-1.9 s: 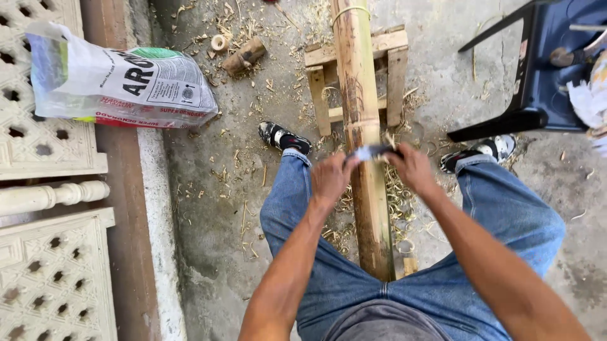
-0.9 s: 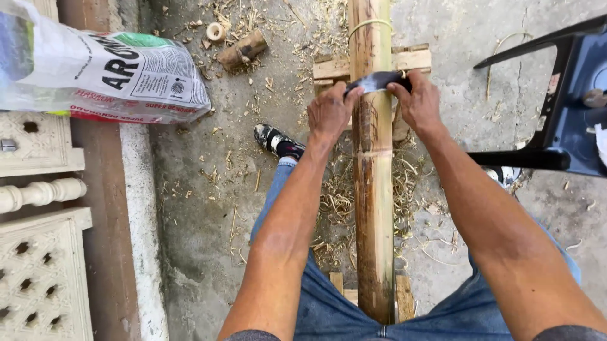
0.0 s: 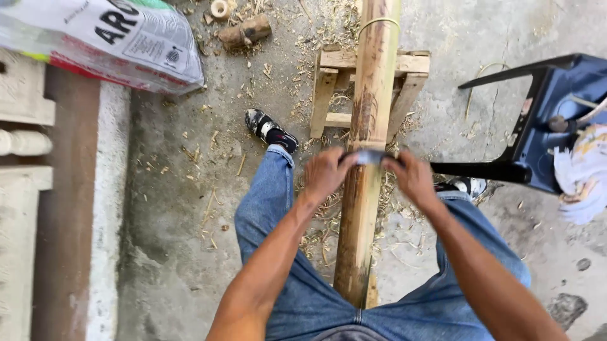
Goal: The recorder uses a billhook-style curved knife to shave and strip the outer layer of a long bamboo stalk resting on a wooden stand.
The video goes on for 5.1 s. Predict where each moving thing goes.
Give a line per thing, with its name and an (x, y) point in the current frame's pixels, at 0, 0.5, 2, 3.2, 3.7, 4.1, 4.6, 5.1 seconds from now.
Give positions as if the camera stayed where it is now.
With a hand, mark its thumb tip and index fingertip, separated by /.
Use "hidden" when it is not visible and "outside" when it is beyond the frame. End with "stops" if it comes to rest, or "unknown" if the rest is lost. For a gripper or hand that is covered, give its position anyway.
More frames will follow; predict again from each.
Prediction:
curved billhook knife: (367, 156) (377, 76) (376, 73) (367, 216) (388, 125) (388, 117) (389, 129) (388, 133)
left hand: (357, 157)/(340, 165) (367, 83)/(351, 91) (366, 80)/(352, 88) (355, 219)/(341, 221) (375, 132)/(358, 137) (376, 126)/(360, 134) (377, 133)/(358, 140) (376, 133)/(359, 142)
right hand: (385, 162)/(396, 167) (393, 80)/(408, 82) (396, 75)/(406, 81) (388, 227)/(393, 232) (404, 132)/(415, 133) (404, 127)/(417, 133) (404, 133)/(417, 138) (407, 142)/(415, 148)

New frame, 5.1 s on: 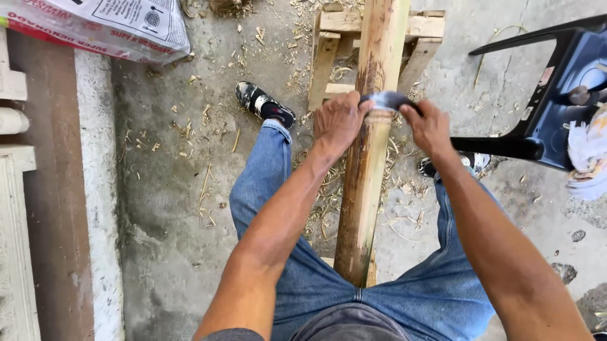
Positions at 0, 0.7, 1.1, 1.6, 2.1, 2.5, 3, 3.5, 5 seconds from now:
curved billhook knife: (384, 99) (376, 110) (375, 122) (370, 145) (377, 130) (372, 154) (374, 158) (381, 94) (361, 225)
left hand: (371, 99)/(354, 109) (362, 119)/(345, 129) (360, 132)/(350, 138) (355, 152)/(348, 157) (360, 135)/(348, 143) (353, 158)/(342, 166) (357, 165)/(344, 170) (366, 100)/(350, 107) (349, 221)/(331, 220)
right hand: (403, 109)/(411, 116) (398, 123)/(401, 130) (397, 137)/(397, 141) (393, 162)/(392, 162) (400, 132)/(416, 143) (393, 163)/(399, 160) (394, 165)/(407, 173) (402, 104)/(413, 107) (384, 227)/(390, 233)

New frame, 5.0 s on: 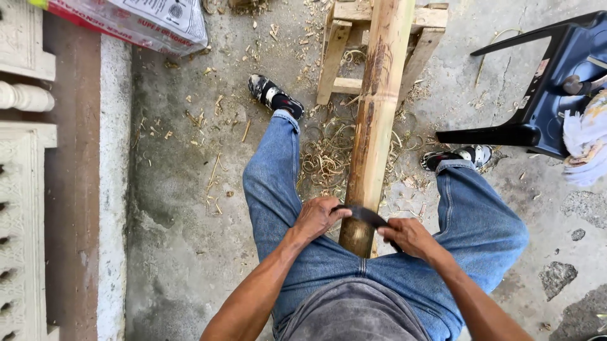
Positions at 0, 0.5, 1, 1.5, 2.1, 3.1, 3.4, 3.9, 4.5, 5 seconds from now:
curved billhook knife: (362, 214) (383, 74) (355, 219) (309, 112) (319, 111) (374, 34) (369, 71) (357, 173) (373, 53) (369, 95)
long bamboo stalk: (378, 99) (378, 99) (378, 99) (380, 95) (371, 102) (357, 120) stops
left hand: (351, 207)/(333, 209) (370, 82)/(354, 91) (347, 215)/(331, 216) (310, 129)/(323, 139) (321, 134)/(332, 140) (364, 34)/(345, 45) (362, 72)/(342, 75) (349, 177)/(330, 184) (362, 56)/(343, 66) (360, 99)/(338, 104)
right hand: (384, 217)/(390, 223) (399, 82)/(407, 86) (373, 234)/(378, 242) (348, 180)/(380, 173) (350, 191)/(355, 178) (386, 45)/(394, 50) (378, 84)/(386, 90) (373, 180)/(373, 185) (390, 60)/(392, 67) (384, 102)/(389, 109)

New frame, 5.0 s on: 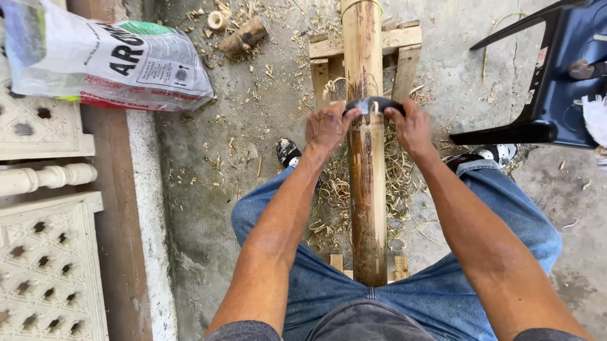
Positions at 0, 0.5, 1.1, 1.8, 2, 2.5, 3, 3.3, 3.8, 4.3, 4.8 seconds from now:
curved billhook knife: (371, 104) (365, 127) (370, 118) (373, 259) (369, 177) (370, 150) (371, 217) (365, 86) (368, 100) (369, 196) (364, 157)
left hand: (359, 112)/(341, 120) (353, 133)/(337, 143) (360, 128)/(343, 139) (361, 255)/(340, 258) (357, 184)/(339, 191) (358, 157)/(342, 165) (357, 223)/(340, 227) (353, 93)/(337, 103) (355, 110)/(339, 117) (357, 206)/(339, 210) (350, 163)/(339, 168)
right hand: (389, 108)/(397, 113) (383, 128)/(392, 129) (386, 125)/(392, 125) (389, 261)/(391, 264) (386, 182)/(396, 185) (386, 157)/(397, 159) (391, 229)/(396, 231) (382, 86)/(390, 87) (386, 104)/(399, 107) (392, 200)/(398, 205) (384, 160)/(388, 162)

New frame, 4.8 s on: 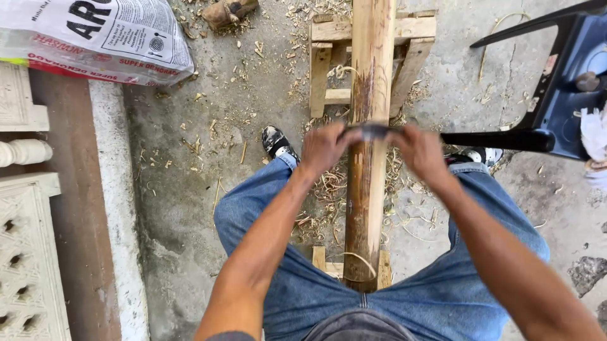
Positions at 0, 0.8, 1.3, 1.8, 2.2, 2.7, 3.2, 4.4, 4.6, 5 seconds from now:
curved billhook knife: (371, 131) (369, 119) (367, 186) (377, 30) (379, 111) (362, 239) (380, 38) (358, 237) (371, 137) (372, 140)
left hand: (358, 135)/(343, 141) (356, 127)/(336, 136) (359, 185)/(337, 186) (360, 41)/(342, 53) (365, 120)/(346, 129) (355, 246)/(338, 240) (365, 44)/(349, 56) (350, 244)/(335, 240) (360, 143)/(344, 151) (362, 147)/(345, 152)
right hand: (391, 134)/(393, 138) (385, 124)/(398, 129) (397, 194)/(401, 207) (398, 35)/(411, 39) (397, 118)/(411, 123) (387, 245)/(392, 247) (405, 43)/(413, 48) (381, 249)/(383, 249) (395, 138)/(398, 140) (395, 143)/(400, 143)

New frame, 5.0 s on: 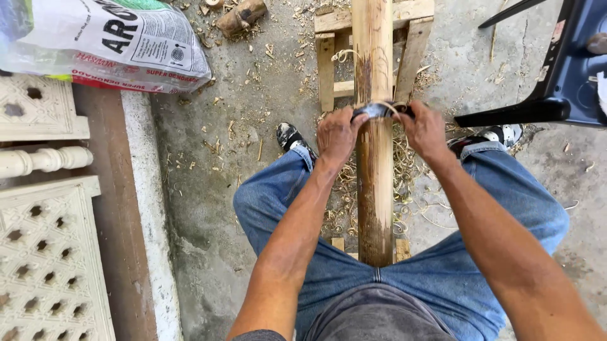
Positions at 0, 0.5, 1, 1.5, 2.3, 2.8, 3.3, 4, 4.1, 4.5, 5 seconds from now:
curved billhook knife: (376, 110) (373, 208) (273, 142) (315, 80) (377, 11) (380, 93) (372, 159) (375, 75) (375, 92) (361, 175) (374, 52)
long bamboo stalk: (374, 112) (374, 112) (372, 100) stops
left hand: (365, 117)/(350, 125) (366, 221)/(350, 223) (284, 163)/(291, 172) (304, 112)/(307, 117) (362, 20)/(347, 32) (366, 102)/(349, 110) (356, 165)/(341, 172) (362, 85)/(348, 96) (360, 100)/(347, 110) (350, 182)/(335, 185) (361, 62)/(344, 73)
right hand: (399, 112)/(405, 112) (408, 222)/(403, 216) (351, 182)/(392, 172) (399, 160)/(412, 147) (392, 20)/(407, 19) (393, 103)/(413, 102) (392, 166)/(397, 164) (399, 76)/(409, 78) (397, 95)/(411, 99) (390, 185)/(399, 193) (389, 57)/(408, 58)

